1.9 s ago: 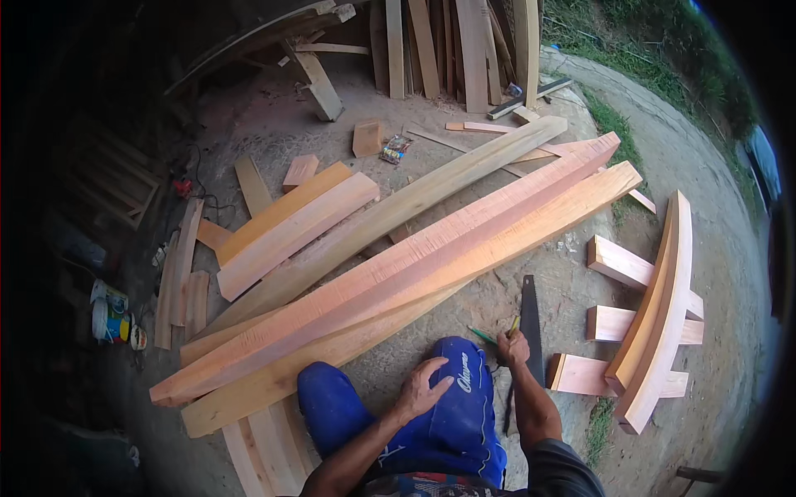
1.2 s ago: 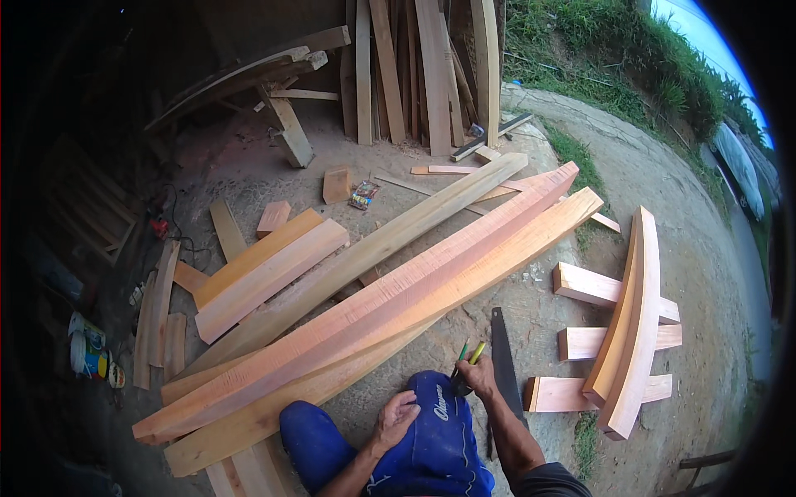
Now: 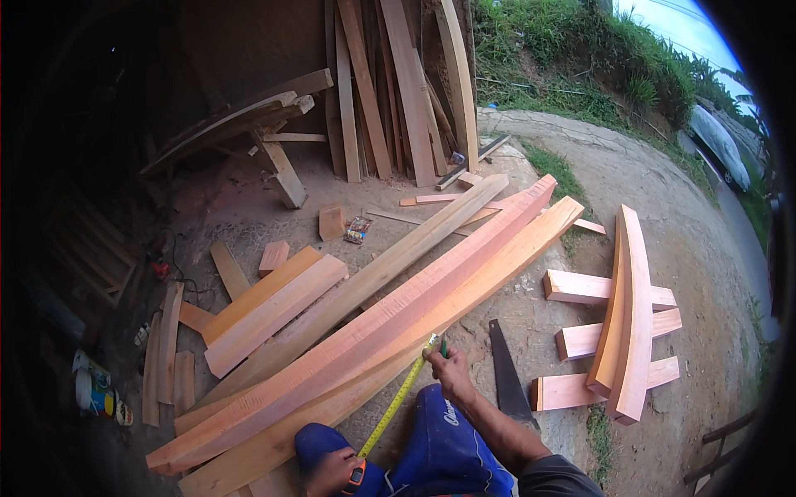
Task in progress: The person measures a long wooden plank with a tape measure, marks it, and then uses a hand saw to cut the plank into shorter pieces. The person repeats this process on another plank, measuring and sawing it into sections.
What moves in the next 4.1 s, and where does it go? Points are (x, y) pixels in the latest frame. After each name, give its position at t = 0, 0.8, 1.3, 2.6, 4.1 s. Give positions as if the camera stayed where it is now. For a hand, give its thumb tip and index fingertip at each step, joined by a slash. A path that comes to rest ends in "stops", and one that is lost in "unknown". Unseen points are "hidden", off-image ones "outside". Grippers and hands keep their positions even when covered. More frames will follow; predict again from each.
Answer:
orange and black tape measure: (353, 476) (314, 453) (309, 434) (316, 420) (308, 430)
green pencil: (443, 348) (488, 291) (502, 256) (501, 252) (500, 244)
left hand: (356, 461)/(355, 463) (323, 438)/(323, 441) (318, 415)/(316, 420) (320, 392)/(319, 394) (301, 387)/(289, 404)
right hand: (425, 351)/(430, 359) (475, 288)/(473, 295) (491, 255)/(490, 265) (491, 252)/(493, 261) (488, 247)/(491, 255)

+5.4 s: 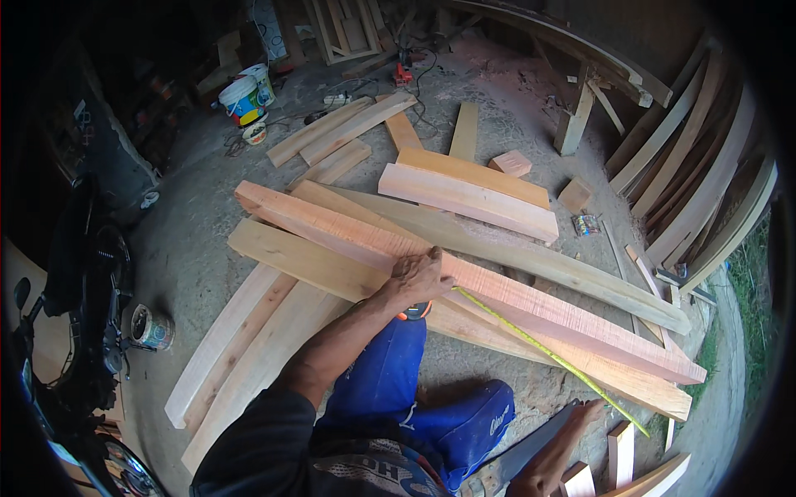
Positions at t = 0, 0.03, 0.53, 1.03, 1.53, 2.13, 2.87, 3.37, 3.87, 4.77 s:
orange and black tape measure: (415, 308) (416, 308) (411, 317) (411, 321) (380, 372) (366, 423) (436, 398) (435, 388) (413, 393) (433, 386)
green pencil: (603, 398) (602, 399) (475, 273) (461, 286) (470, 390) hidden hidden (462, 377) (460, 369) (455, 354)
long pink wooden plank: (463, 278) (463, 278) (463, 278) (463, 278) (463, 278) (463, 278) (463, 278) (463, 278) (463, 278) (504, 344)
left hand: (447, 279)/(430, 245) (444, 279)/(427, 245) (445, 291)/(427, 256) (442, 297)/(427, 255) (424, 370)/(415, 352) (383, 439)/(378, 427) (431, 415)/(446, 388) (442, 404)/(438, 364) (441, 372)/(437, 333) (350, 284)/(361, 249)
right hand: (606, 397)/(599, 399) (600, 388)/(597, 388) (476, 287)/(479, 280) (468, 299)/(463, 285) (467, 391)/(465, 390) (590, 412)/(584, 414) (510, 391)/(500, 389) (449, 371)/(450, 365) (419, 367)/(421, 365) (511, 326)/(513, 300)

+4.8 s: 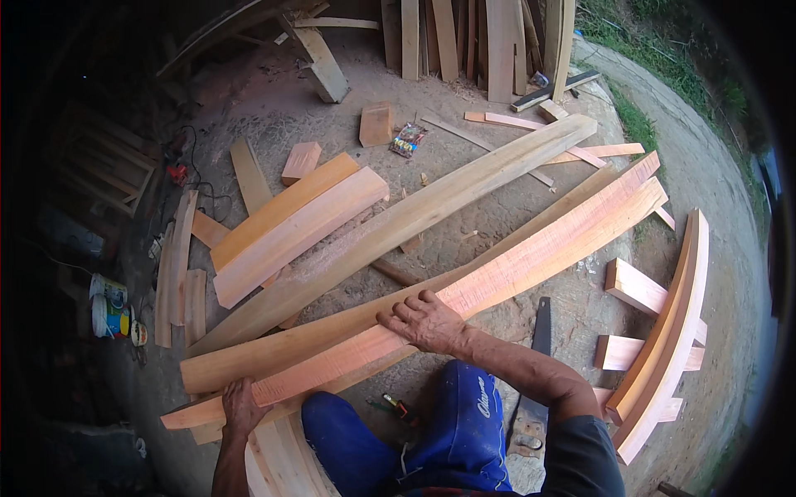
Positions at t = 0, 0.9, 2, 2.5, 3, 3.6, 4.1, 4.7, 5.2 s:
long pink wooden plank: (442, 307) (400, 313) (409, 307) (422, 318) (444, 323) (463, 314) (395, 323) (388, 306) (387, 287)
hand saw: (536, 385) (537, 360) (553, 388) (545, 377) (545, 371) (548, 372) (557, 386) (496, 333) (426, 332)
left hand: (274, 406)/(252, 379) (355, 359)/(331, 322) (344, 347)/(313, 313) (355, 368)/(322, 347) (371, 392)/(336, 376) (382, 402)/(348, 389) (346, 374)/(313, 349) (390, 308)/(352, 285) (374, 262)/(353, 281)
right hand: (408, 331)/(385, 312) (521, 386)/(525, 366) (528, 433)/(552, 411) (527, 427)/(541, 402) (528, 427)/(537, 402) (524, 430)/(535, 401) (544, 419)/(565, 393) (536, 393)/(549, 356) (489, 386)/(495, 348)

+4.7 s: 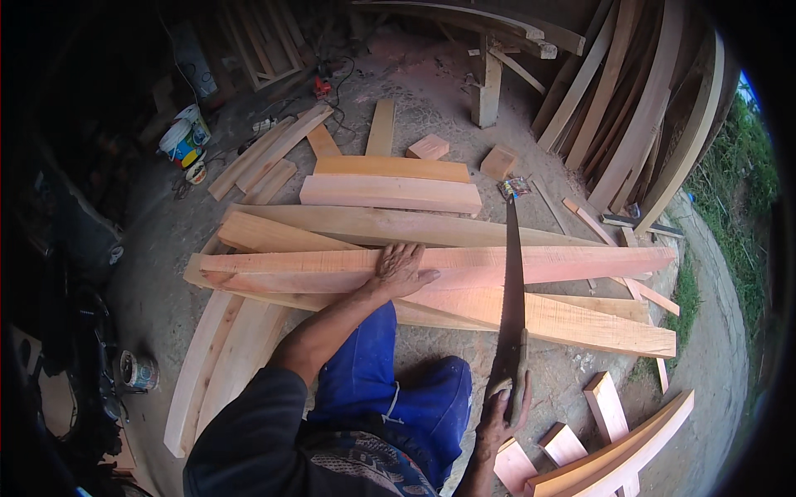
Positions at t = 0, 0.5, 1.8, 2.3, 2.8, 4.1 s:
hand saw: (512, 311) (471, 283) (468, 320) (476, 330) (485, 278) (469, 335)
left hand: (435, 276)/(420, 244) (446, 240)/(419, 246) (453, 238)/(424, 238) (453, 239)/(421, 241) (449, 236)/(422, 241) (425, 269)/(407, 241)
right hand: (505, 390)/(527, 375) (479, 358)/(495, 340) (470, 385)/(495, 367) (480, 408)/(498, 389) (484, 347)/(504, 329) (467, 417)/(486, 398)

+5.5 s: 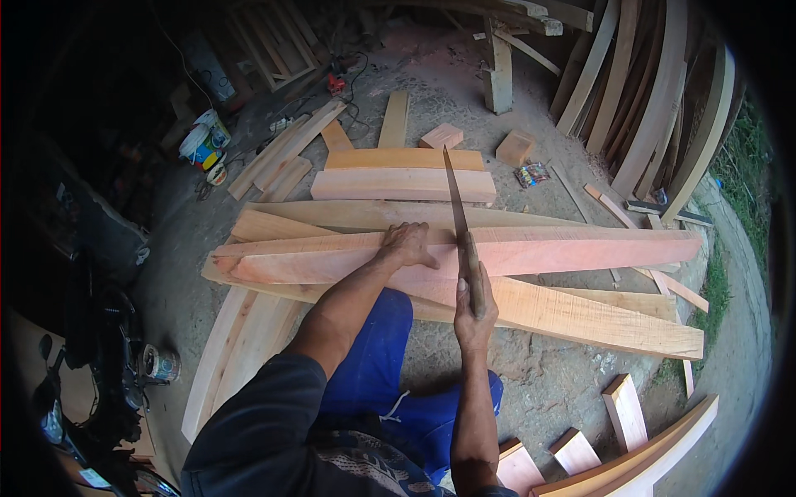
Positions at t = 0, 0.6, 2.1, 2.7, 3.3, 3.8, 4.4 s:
long pink wooden plank: (454, 253) (449, 252) (437, 256) (454, 261) (428, 254) (410, 250) (418, 251)
hand saw: (461, 230) (455, 243) (457, 231) (455, 234) (410, 229) (407, 269) (410, 227)
left hand: (432, 269)/(419, 235) (431, 266)/(418, 233) (436, 274)/(426, 239) (424, 276)/(425, 232) (391, 270)/(384, 236) (395, 264)/(388, 234) (399, 265)/(392, 234)
right hand: (460, 293)/(479, 274) (458, 319)/(480, 298) (463, 305)/(476, 285) (446, 294)/(470, 273) (398, 279)/(422, 261) (409, 330)/(435, 311) (410, 288)/(433, 268)

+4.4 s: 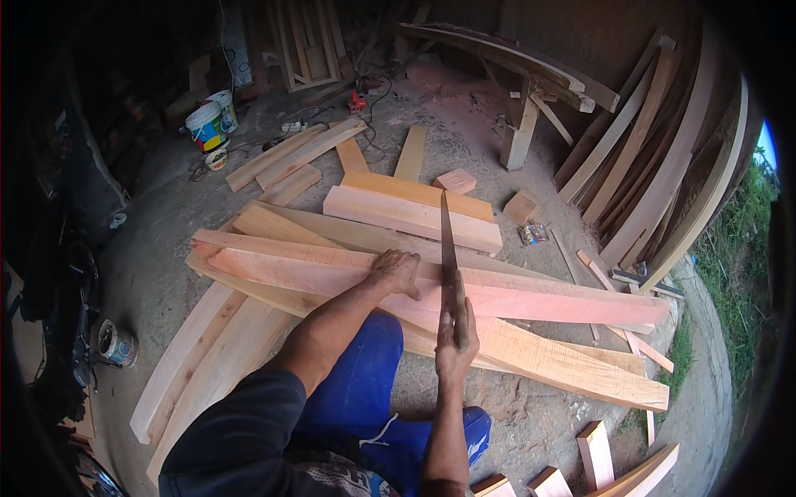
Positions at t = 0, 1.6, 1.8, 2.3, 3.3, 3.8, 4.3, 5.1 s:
long pink wooden plank: (433, 287) (431, 286) (425, 282) (425, 282) (434, 285) (438, 285) (434, 285) (417, 279)
hand saw: (450, 263) (450, 259) (441, 299) (443, 282) (452, 253) (455, 253) (452, 257) (428, 333)
right hand: (441, 322)/(463, 305) (439, 301)/(452, 282) (425, 375)/(444, 353) (428, 350)/(452, 325) (440, 307)/(455, 286) (441, 306)/(453, 290) (438, 326)/(454, 303) (422, 411)/(441, 387)

